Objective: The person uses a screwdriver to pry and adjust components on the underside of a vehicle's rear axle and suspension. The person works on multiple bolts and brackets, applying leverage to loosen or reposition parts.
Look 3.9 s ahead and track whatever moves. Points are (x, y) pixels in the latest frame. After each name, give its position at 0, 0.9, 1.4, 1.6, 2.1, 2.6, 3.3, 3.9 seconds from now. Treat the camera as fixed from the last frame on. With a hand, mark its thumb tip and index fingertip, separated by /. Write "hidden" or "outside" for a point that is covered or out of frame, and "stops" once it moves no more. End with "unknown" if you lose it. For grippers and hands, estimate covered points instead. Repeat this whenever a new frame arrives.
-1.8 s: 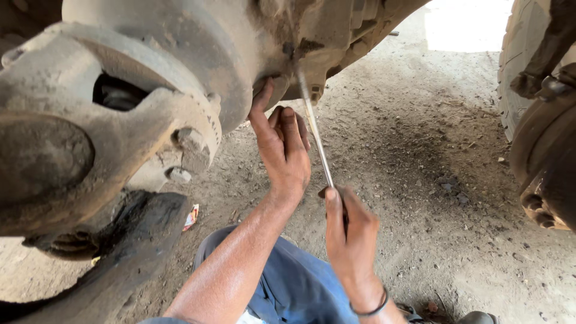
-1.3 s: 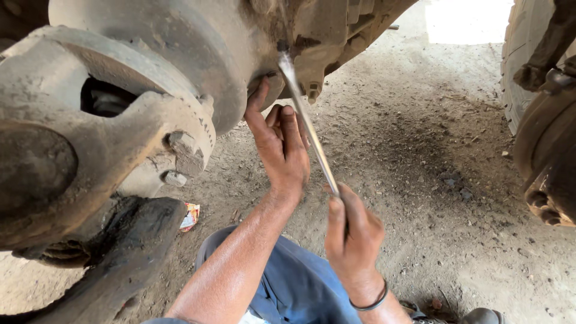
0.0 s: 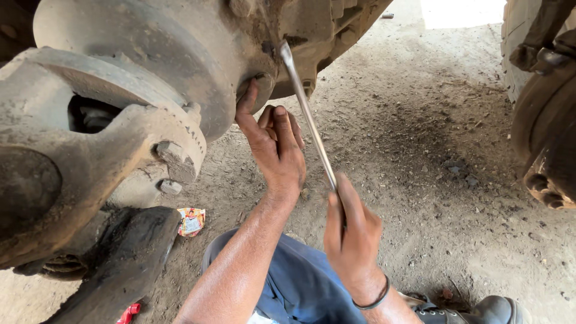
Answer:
long flathead screwdriver with green handle: (319, 144) (326, 143) (323, 151) (325, 133) (319, 145) (334, 141) (330, 145) (320, 143)
left hand: (278, 109)/(254, 87) (269, 108)/(256, 84) (267, 109)/(256, 86) stops
right hand: (332, 190)/(334, 170) (338, 190)/(341, 170) (334, 191)/(334, 172) (335, 186)/(338, 162) (332, 187)/(335, 159) (337, 176)/(336, 149) (337, 181)/(332, 161) (335, 183)/(328, 162)

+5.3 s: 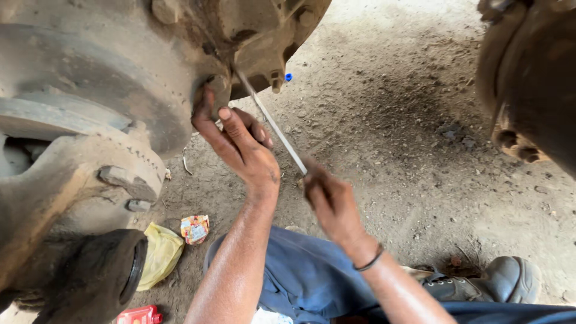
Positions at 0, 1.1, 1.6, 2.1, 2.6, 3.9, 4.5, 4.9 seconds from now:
long flathead screwdriver with green handle: (288, 147) (289, 107) (292, 117) (288, 121) (284, 117) (289, 140) (281, 148) (293, 142)
left hand: (222, 111)/(213, 90) (222, 108)/(214, 89) (224, 107)/(214, 90) (224, 110)/(214, 89) (226, 108)/(212, 90) (219, 112)/(213, 89) (209, 112)/(210, 88) (209, 113)/(210, 86)
right hand: (305, 178)/(298, 153) (314, 146)/(305, 131) (317, 147)/(307, 134) (312, 149)/(304, 132) (305, 154)/(294, 140) (299, 179)/(291, 179) (291, 180)/(281, 182) (313, 180)/(304, 171)

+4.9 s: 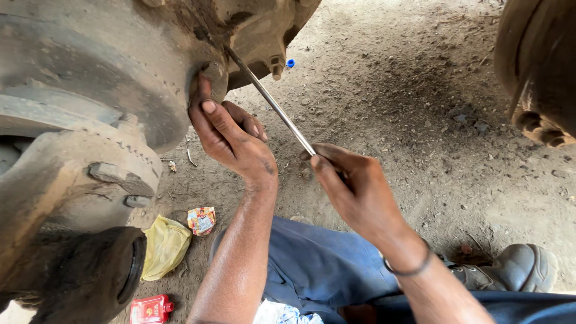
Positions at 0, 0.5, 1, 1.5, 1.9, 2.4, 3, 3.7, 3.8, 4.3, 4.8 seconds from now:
long flathead screwdriver with green handle: (295, 131) (293, 134) (280, 90) (270, 62) (271, 40) outside outside (246, 2) (252, 13) outside outside
left hand: (205, 103)/(206, 75) (205, 102)/(208, 74) (212, 99)/(210, 77) (216, 98)/(210, 76) (221, 100)/(213, 79) (225, 99)/(211, 77) (224, 98)/(212, 78) (219, 98)/(207, 78) (220, 99)/(209, 78) (221, 97)/(208, 77) (215, 97)/(206, 74)
right hand: (316, 170)/(307, 161) (310, 166)/(303, 154) (307, 130)/(297, 121) (297, 96)/(290, 82) (308, 73)/(309, 53) (307, 33)/outside (279, 10)/outside (325, 53)/outside (323, 62)/(308, 4) (292, 32)/outside (283, 24)/outside

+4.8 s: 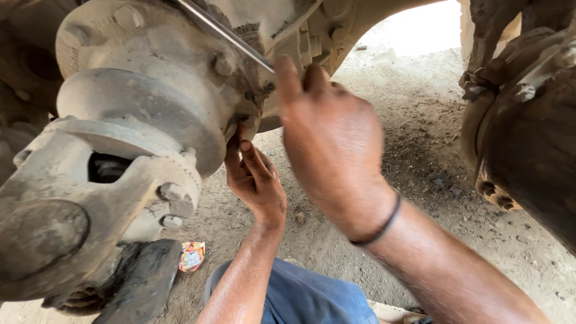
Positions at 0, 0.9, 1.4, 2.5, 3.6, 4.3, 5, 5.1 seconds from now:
long flathead screwdriver with green handle: (256, 57) (297, 48) (267, 38) (304, 141) (299, 177) (297, 200) (291, 198) (295, 202)
left hand: (246, 141)/(238, 123) (259, 144)/(243, 127) (259, 145)/(243, 128) (255, 145)/(240, 126) (247, 146)/(239, 129) stops
right hand: (316, 100)/(301, 63) (345, 62)/(347, 40) (298, 40)/(292, 16) (322, 179)/(322, 166) (300, 205)/(289, 188) (314, 222)/(302, 193) (292, 218)/(289, 177) (293, 218)/(290, 177)

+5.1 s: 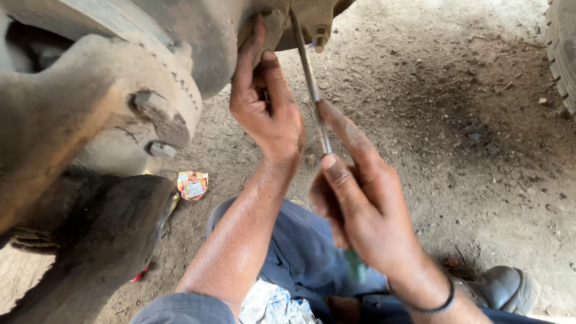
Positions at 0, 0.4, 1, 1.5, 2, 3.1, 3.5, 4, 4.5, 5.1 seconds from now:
long flathead screwdriver with green handle: (325, 142) (320, 151) (335, 133) (318, 131) (324, 120) (332, 132) (332, 128) (355, 116) (354, 108) (356, 102)
right hand: (321, 162)/(321, 108) (324, 156)/(323, 103) (332, 141)/(325, 89) (335, 162)/(334, 112) (335, 150)/(309, 133) (336, 139)/(314, 122) (344, 141)/(309, 151) (353, 137)/(321, 152) (365, 131)/(335, 143) (361, 127)/(338, 137)

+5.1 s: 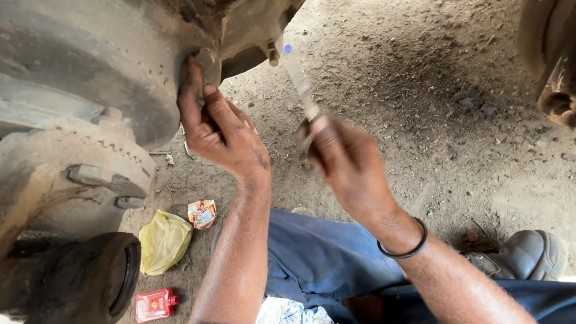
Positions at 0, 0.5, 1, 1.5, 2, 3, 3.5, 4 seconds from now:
long flathead screwdriver with green handle: (311, 108) (288, 126) (341, 103) (285, 125) (292, 127) (320, 113) (282, 128) (303, 108)
right hand: (320, 131)/(305, 144) (308, 140)/(294, 146) (340, 131)/(318, 126) (307, 140)/(296, 145) (299, 141)/(289, 154) (314, 140)/(297, 144) (294, 144)/(283, 160) (310, 138)/(291, 147)

